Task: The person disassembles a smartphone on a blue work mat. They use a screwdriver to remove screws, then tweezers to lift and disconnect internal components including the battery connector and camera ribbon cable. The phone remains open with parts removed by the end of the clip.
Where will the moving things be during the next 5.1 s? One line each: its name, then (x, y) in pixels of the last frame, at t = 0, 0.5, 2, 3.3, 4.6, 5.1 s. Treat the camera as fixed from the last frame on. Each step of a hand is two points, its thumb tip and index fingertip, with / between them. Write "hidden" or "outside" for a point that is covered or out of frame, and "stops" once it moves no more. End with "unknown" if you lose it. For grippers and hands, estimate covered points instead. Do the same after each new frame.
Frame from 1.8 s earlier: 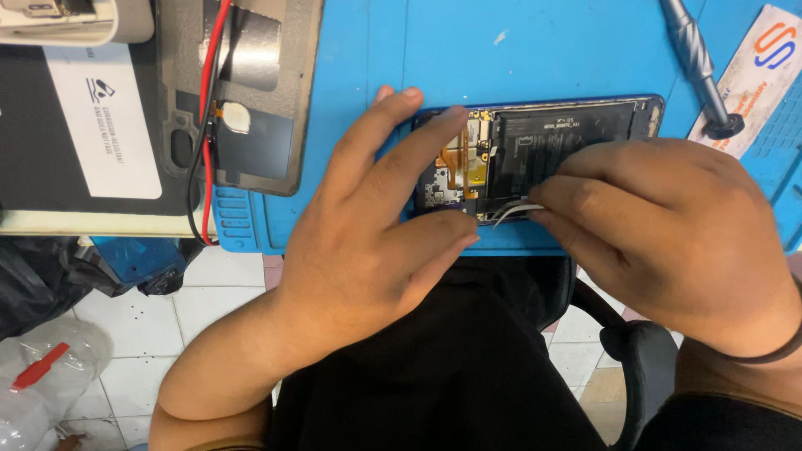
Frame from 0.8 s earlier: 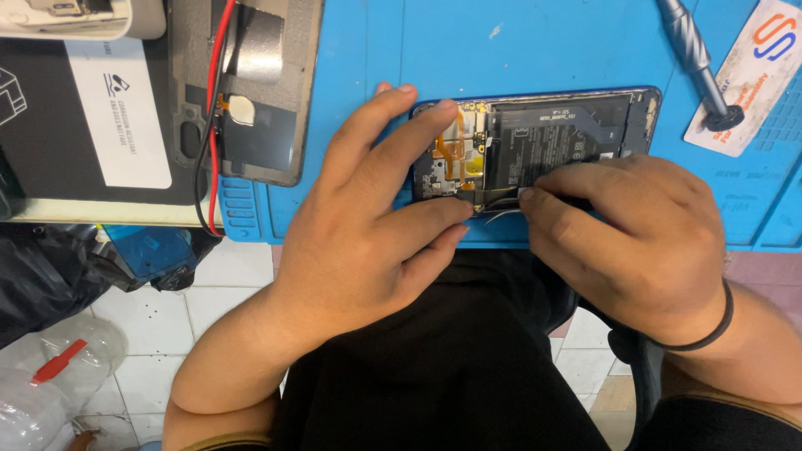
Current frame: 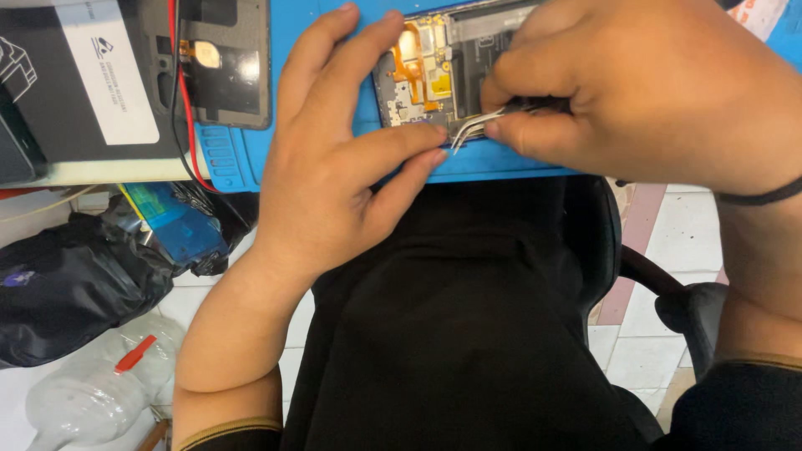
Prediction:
opened blue smartphone: (482, 65) (499, 71) (511, 60) (511, 57) (495, 40) (496, 41)
curved metal tweezers: (501, 115) (508, 116) (550, 85) (460, 156) (460, 138) (455, 138)
left hand: (442, 160)/(435, 136) (428, 163)/(435, 140) (446, 156)/(435, 140) (433, 151)/(421, 135) (439, 151)/(429, 133) (427, 152)/(419, 130)
right hand: (495, 131)/(498, 98) (515, 132)/(525, 104) (545, 98)/(564, 66) (453, 148)/(458, 131) (451, 148)/(462, 123) (456, 147)/(464, 125)

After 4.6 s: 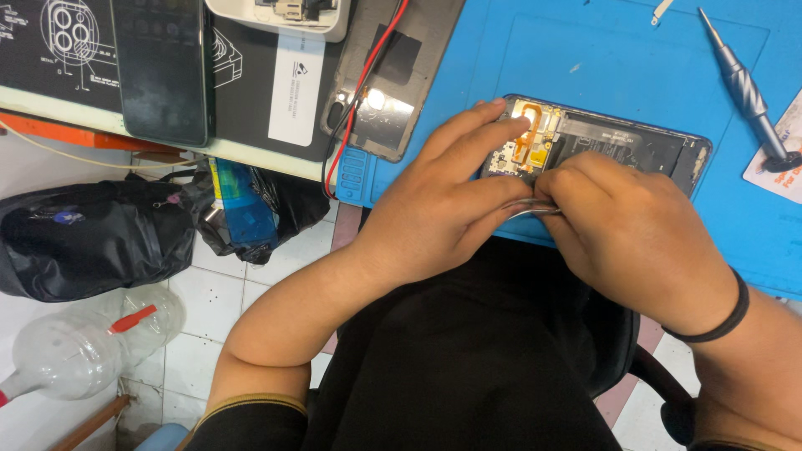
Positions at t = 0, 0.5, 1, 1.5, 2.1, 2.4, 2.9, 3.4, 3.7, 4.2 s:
opened blue smartphone: (599, 145) (597, 146) (599, 145) (599, 149) (589, 157) stops
curved metal tweezers: (544, 207) (539, 206) (543, 203) (554, 212) (613, 188) (624, 219) (571, 240) (570, 239) (568, 241) (564, 248)
right hand: (534, 213)/(549, 196) (538, 213)/(550, 198) (538, 210)/(549, 194) (543, 217)/(560, 202) (588, 226)/(590, 170) (632, 241)/(622, 196) (571, 255)/(582, 230) (566, 251)/(581, 226) (564, 248)/(580, 229) (561, 262)/(577, 238)

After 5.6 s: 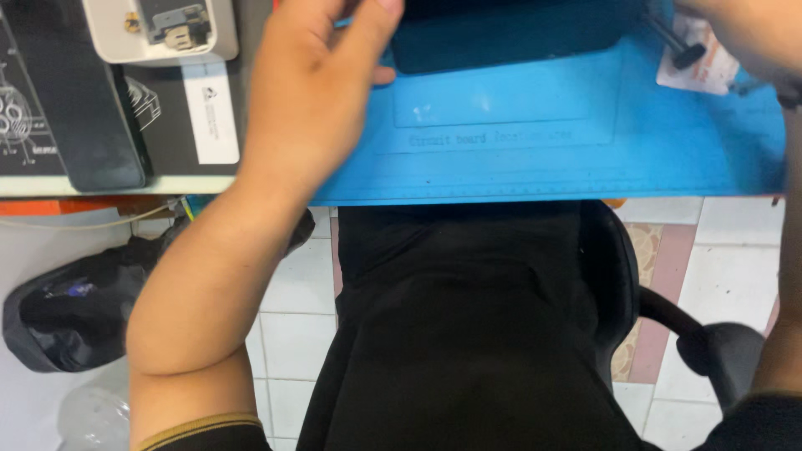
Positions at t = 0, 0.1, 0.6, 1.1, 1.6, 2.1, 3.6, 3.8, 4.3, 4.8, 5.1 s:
opened blue smartphone: (516, 23) (522, 26) (512, 118) (512, 118) (512, 118) (512, 118) (509, 113) stops
curved metal tweezers: outside outside (639, 170) (607, 175) (587, 183) (589, 183) (632, 170) (640, 171) (556, 167) (539, 162) (522, 155)
phone back cover, blue outside and gray inside: (289, 62) (289, 62) (289, 62) (289, 62) (235, 12) (244, 11) (288, 100) stops
left hand: (386, 5)/outside (398, 53)/(401, 25) (56, 148)/outside (344, 88)/outside outside outside (479, 185)/(476, 170) (481, 186)/(471, 154) (467, 188)/(456, 176) (470, 174)/(456, 173) (468, 174)/(453, 171)
right hand: outside (657, 19)/outside (603, 161)/(616, 142) (579, 167)/(594, 149) (574, 178)/(586, 154) (574, 176)/(584, 148) (585, 175)/(610, 144) (600, 167)/(621, 140) (556, 182)/(564, 156) (540, 175)/(541, 146) (528, 162)/(526, 135)

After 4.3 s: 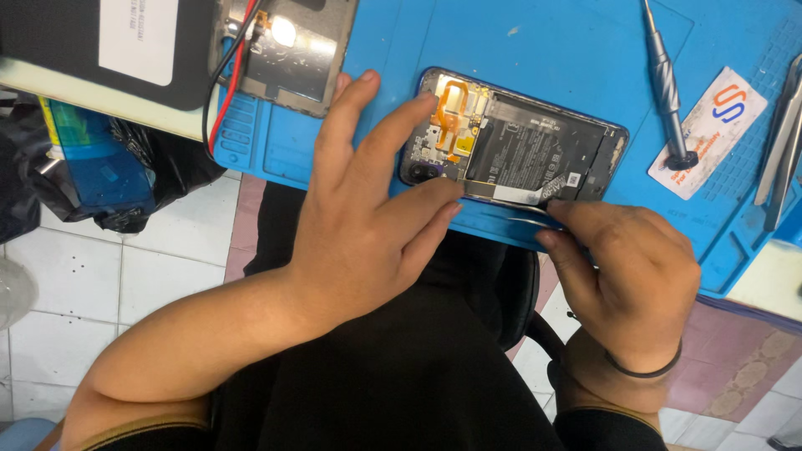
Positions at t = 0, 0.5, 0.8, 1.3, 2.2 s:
curved metal tweezers: (546, 219) (535, 210) (523, 198) (515, 189) (507, 188)
left hand: (456, 213)/(449, 196) (464, 199)/(451, 194) (462, 199)/(449, 191) (462, 197)/(456, 187) (456, 199)/(451, 185)
right hand: (539, 231)/(561, 213) (528, 221)/(547, 197) (522, 205)/(539, 183) (518, 195)/(531, 177) (502, 202)/(527, 177)

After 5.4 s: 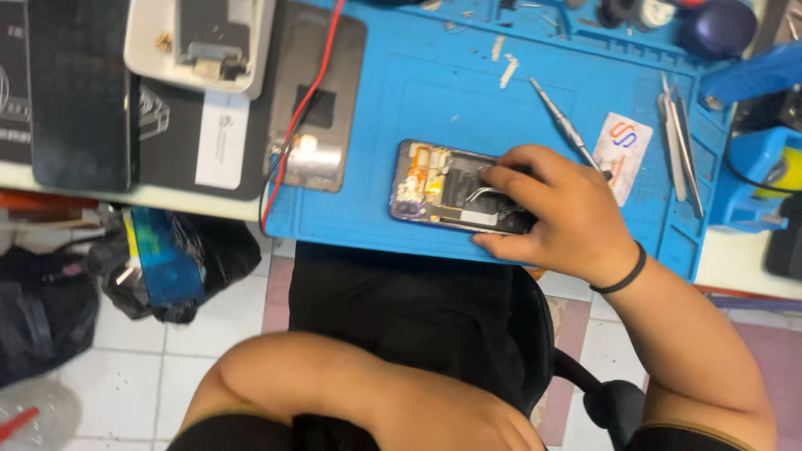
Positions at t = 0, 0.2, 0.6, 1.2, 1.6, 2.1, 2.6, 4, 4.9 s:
curved metal tweezers: (495, 195) (495, 201) (571, 164) (589, 188) (573, 185) (579, 206) stops
left hand: outside (389, 376)/(386, 392) (373, 255)/(348, 241) (431, 229)/(452, 201) (426, 231)/(445, 218) (423, 232)/(432, 215) (427, 228)/(436, 180) (426, 229)/(430, 208) (431, 230)/(432, 213)
right hand: (482, 238)/(487, 174) (483, 243)/(490, 176) (582, 195)/(587, 148) (595, 213)/(595, 192) (544, 228)/(545, 204) (453, 230)/(445, 219) (458, 233)/(449, 216) (489, 234)/(489, 211) (464, 238)/(456, 218)

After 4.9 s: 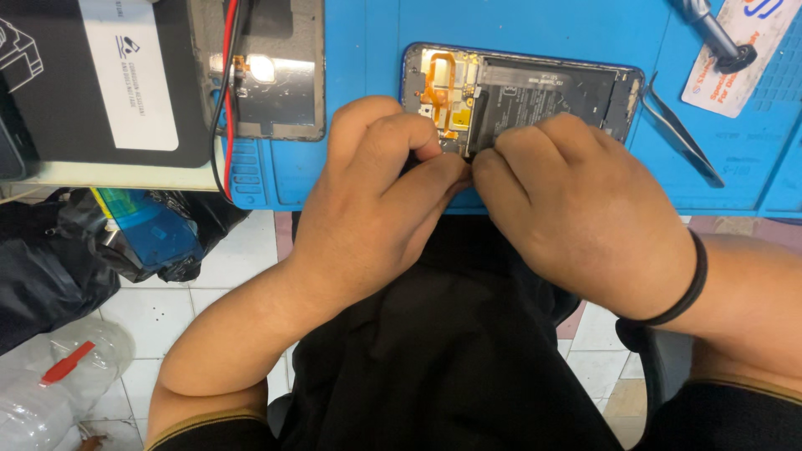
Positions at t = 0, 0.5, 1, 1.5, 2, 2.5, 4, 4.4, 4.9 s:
opened blue smartphone: (520, 105) (521, 98) (517, 89) (521, 109) (515, 101) (504, 83) stops
curved metal tweezers: (683, 135) (683, 135) (683, 135) (683, 135) (683, 135) (659, 161) (524, 186) stops
left hand: (458, 185)/(460, 164) (462, 188)/(458, 163) (467, 191)/(461, 161) (461, 189)/(455, 138) (464, 196)/(455, 139) (462, 173)/(456, 114) (459, 171)/(468, 123) stops
right hand: (504, 191)/(494, 165) (504, 182)/(506, 169) (502, 210)/(501, 174) (690, 54)/(702, 30) (694, 115)/(709, 80) (673, 179)/(678, 151) (550, 220)/(552, 191) (542, 223)/(546, 194) (537, 221)/(540, 192)

